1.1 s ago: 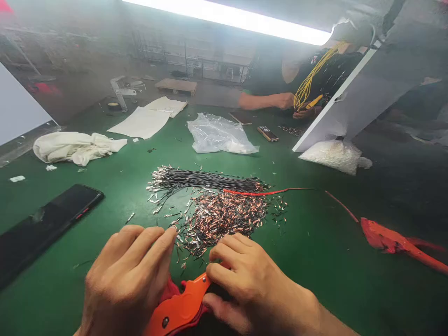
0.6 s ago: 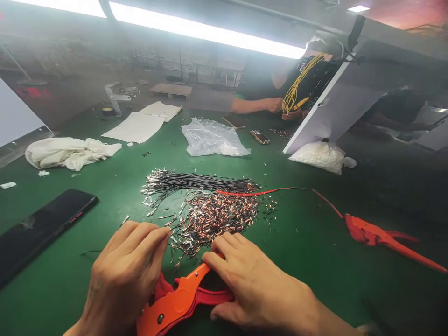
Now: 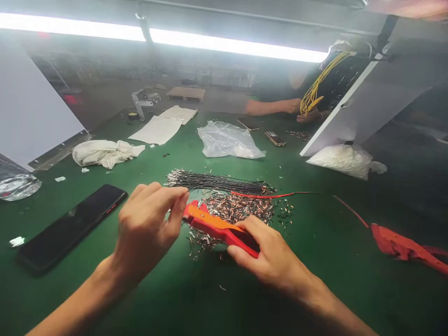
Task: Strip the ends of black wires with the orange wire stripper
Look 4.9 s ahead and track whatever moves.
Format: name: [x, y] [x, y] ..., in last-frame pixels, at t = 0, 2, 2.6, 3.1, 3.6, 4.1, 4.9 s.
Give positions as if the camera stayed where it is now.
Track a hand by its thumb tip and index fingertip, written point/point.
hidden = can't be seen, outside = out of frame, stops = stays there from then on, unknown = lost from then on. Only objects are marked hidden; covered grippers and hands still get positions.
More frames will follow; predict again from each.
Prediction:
orange and red wire stripper: [221, 229] [216, 230] [225, 234] [221, 240] [225, 238] stops
thin black wire: hidden hidden [170, 220] [165, 241] [168, 242] [167, 246] [168, 248]
right hand: [231, 248]/[233, 242] [239, 298]/[205, 250] [248, 280]/[213, 252] [250, 273]/[209, 273] [236, 264]/[219, 273] [233, 261]/[216, 281] [233, 241]/[221, 278]

